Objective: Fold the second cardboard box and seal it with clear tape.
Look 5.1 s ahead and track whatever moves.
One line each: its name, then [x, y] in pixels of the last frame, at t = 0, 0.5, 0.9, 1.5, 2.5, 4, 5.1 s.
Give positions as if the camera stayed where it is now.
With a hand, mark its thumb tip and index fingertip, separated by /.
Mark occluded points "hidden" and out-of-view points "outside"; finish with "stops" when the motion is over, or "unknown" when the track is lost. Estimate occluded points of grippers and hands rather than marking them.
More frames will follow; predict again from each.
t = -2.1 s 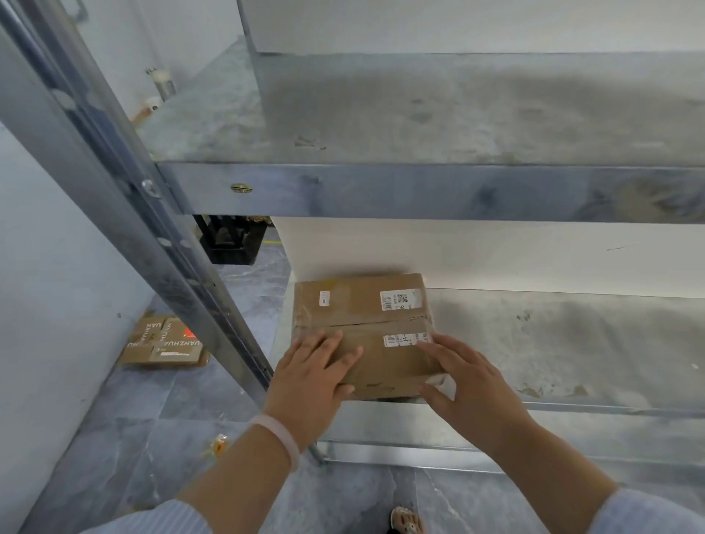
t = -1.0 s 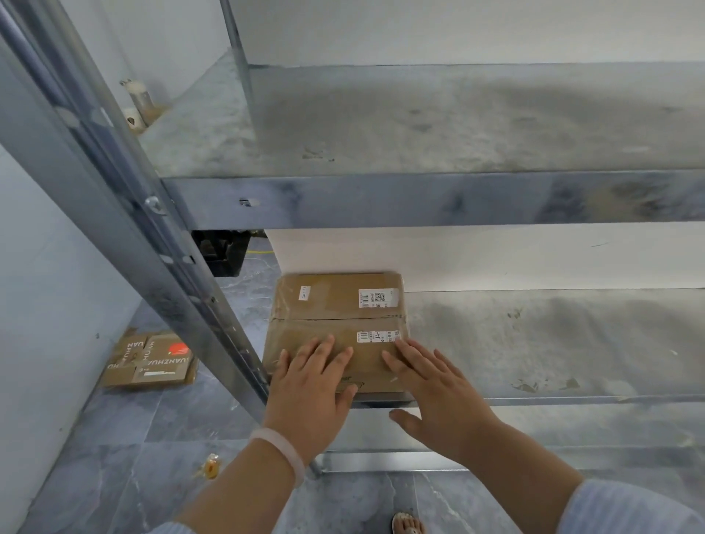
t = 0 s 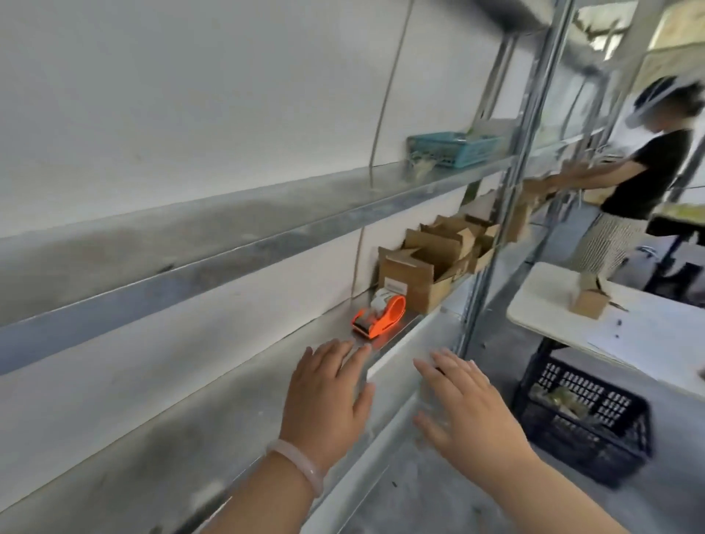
small cardboard box with white barcode labels: [419, 273] [419, 273] [419, 273] [431, 265] [383, 286] [337, 329] [336, 329]
left hand: [368, 383]/[365, 351] [445, 306]/[439, 290] [434, 279]/[426, 270] [407, 273]/[391, 260] [350, 292]/[360, 281] [330, 334]/[275, 299] [324, 331]/[317, 315]
right hand: [413, 410]/[412, 358] [482, 308]/[491, 279] [454, 266]/[466, 261] [462, 257]/[462, 257] [430, 246]/[415, 248] [357, 321]/[342, 263] [395, 307]/[371, 291]

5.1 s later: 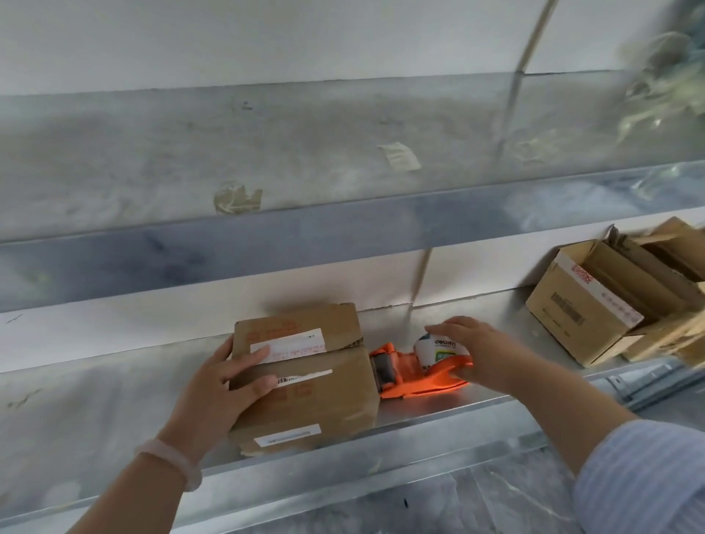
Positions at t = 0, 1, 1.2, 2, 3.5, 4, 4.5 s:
small cardboard box with white barcode labels: [305, 377] [485, 349] [490, 346] [526, 370] [527, 349] [515, 354] [524, 355]
orange tape dispenser: [422, 368] [536, 294] [528, 285] [458, 305] [534, 291] [466, 291] [451, 315]
left hand: [276, 376]/[274, 347] [458, 343]/[445, 319] [462, 337]/[449, 325] [509, 320]/[521, 333] [444, 312]/[434, 289] [441, 327]/[433, 322] [398, 327]/[403, 319]
right hand: [452, 372]/[425, 322] [597, 312]/[603, 271] [600, 311]/[607, 267] [525, 346]/[533, 296] [626, 248]/[605, 266] [544, 256]/[513, 252] [530, 302]/[491, 282]

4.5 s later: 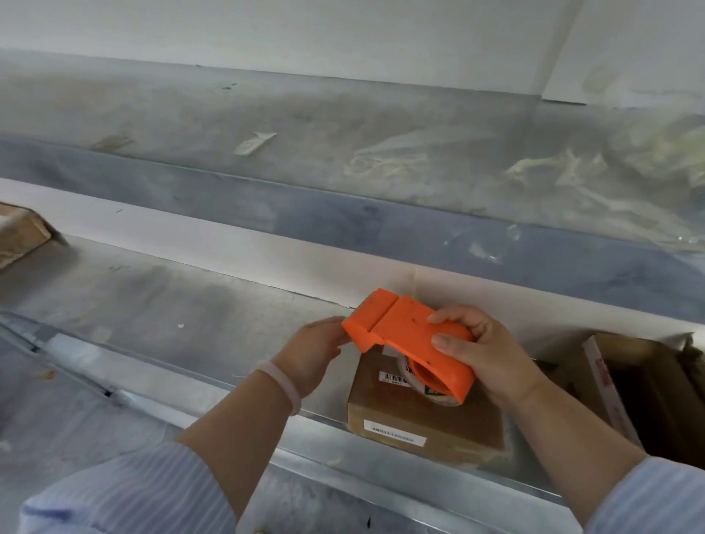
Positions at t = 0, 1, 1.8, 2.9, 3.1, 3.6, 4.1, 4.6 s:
small cardboard box with white barcode labels: [421, 407] [421, 407] [421, 407] [421, 407] [421, 407] [427, 408] [433, 406] [436, 407]
orange tape dispenser: [413, 345] [431, 347] [435, 354] [433, 353] [432, 354] [434, 353] [435, 355] [442, 357]
left hand: [348, 329]/[360, 324] [361, 317]/[361, 334] [324, 323]/[345, 325] [367, 344]/[358, 353] [367, 348]/[371, 366] [369, 342]/[390, 359] [394, 391]/[369, 329] [386, 385]/[370, 332]
right hand: [437, 350]/[430, 319] [460, 358]/[440, 323] [452, 355]/[442, 325] [444, 352]/[432, 323] [445, 349]/[432, 324] [443, 347]/[430, 323] [435, 343]/[431, 323] [456, 348]/[439, 327]

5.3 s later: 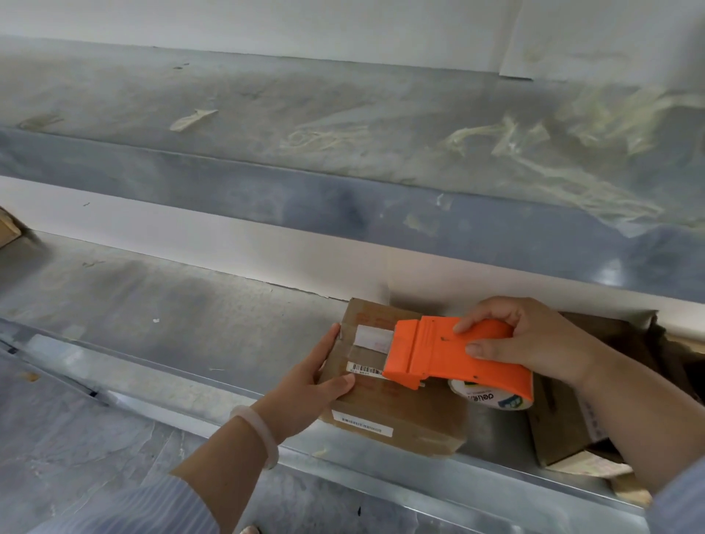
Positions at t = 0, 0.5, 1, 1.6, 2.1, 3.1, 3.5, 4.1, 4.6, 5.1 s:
small cardboard box with white barcode labels: [394, 383] [374, 384] [374, 375] [336, 363] [336, 362] [337, 361] [339, 361] [337, 362] [331, 361] [320, 355]
orange tape dispenser: [459, 358] [429, 354] [491, 370] [441, 370] [489, 391] [450, 392] [448, 392] [478, 364] [459, 378] [451, 388]
left hand: [352, 373]/[341, 320] [364, 381]/[356, 322] [360, 383]/[354, 325] [356, 354]/[353, 312] [352, 361]/[364, 316] [356, 363]/[375, 323] [357, 364]/[377, 324] [356, 362]/[375, 322] [355, 360]/[370, 320] [345, 361]/[362, 315]
right hand: [458, 351]/[453, 325] [429, 342]/[425, 327] [529, 376]/[488, 341] [444, 365]/[441, 341] [524, 404]/[486, 360] [426, 376]/[428, 360] [420, 368]/[420, 357] [466, 371]/[450, 325] [450, 459]/[442, 399] [452, 476]/[445, 448]

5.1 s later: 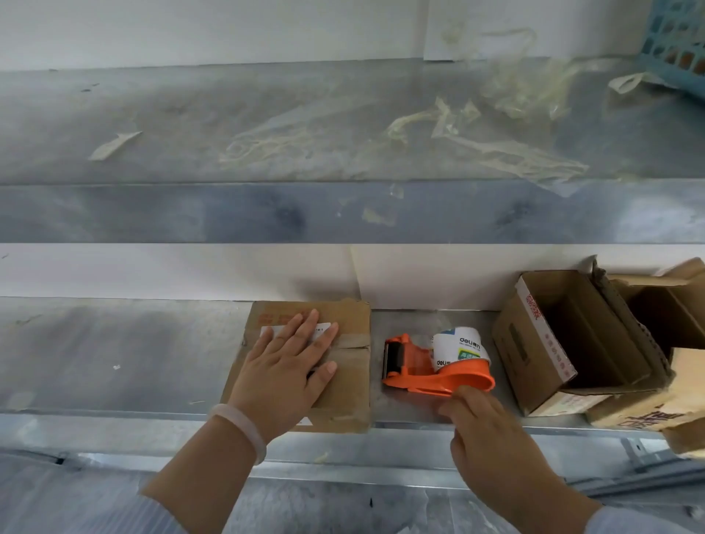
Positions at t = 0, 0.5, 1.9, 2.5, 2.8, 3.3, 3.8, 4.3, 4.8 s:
small cardboard box with white barcode labels: [303, 363] [275, 348] [249, 353] [257, 367] [253, 370] [252, 362] [297, 356] [312, 359] [329, 369]
left hand: [329, 363]/[337, 314] [309, 364]/[318, 311] [279, 371]/[271, 320] [275, 368]/[240, 318] [259, 336]/[252, 287] [267, 398]/[260, 349] [292, 398]/[287, 355] [292, 400]/[287, 357] [395, 417]/[399, 387]
right hand: [451, 447]/[439, 422] [346, 333]/[368, 313] [292, 378]/[335, 323] [313, 375]/[342, 320] [275, 426]/[271, 381] [290, 422]/[289, 351] [453, 378]/[443, 314] [458, 393]/[453, 332] [462, 393]/[493, 344]

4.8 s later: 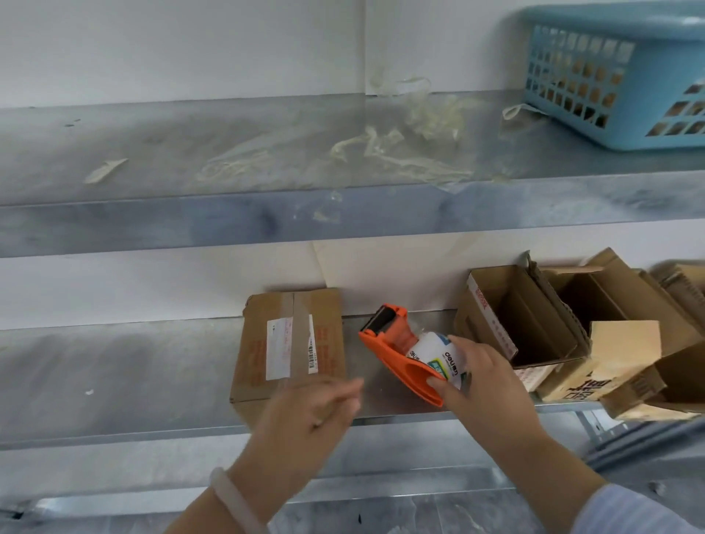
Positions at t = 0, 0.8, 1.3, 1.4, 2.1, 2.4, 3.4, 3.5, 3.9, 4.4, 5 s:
orange tape dispenser: [412, 355] [412, 310] [421, 311] [419, 310] [408, 344] [406, 347] [392, 363] [400, 360] [401, 359] [390, 361] [368, 373]
left hand: [360, 397]/[365, 374] [395, 315]/[404, 330] [380, 316]/[406, 329] [381, 317]/[404, 329] [378, 365]/[392, 357] [374, 357]/[375, 363] [347, 329]/[356, 316] [352, 333]/[357, 330] [351, 328]/[354, 338] [353, 319]/[355, 325] [316, 323]/[326, 335]
right hand: [424, 378]/[449, 333] [434, 360]/[420, 323] [456, 326]/[417, 314] [453, 329]/[420, 317] [436, 358]/[416, 300] [453, 380]/[417, 289] [424, 398]/[387, 380] [427, 391]/[390, 381] [422, 394]/[391, 389] [412, 400]/[386, 386] [406, 406]/[372, 344]

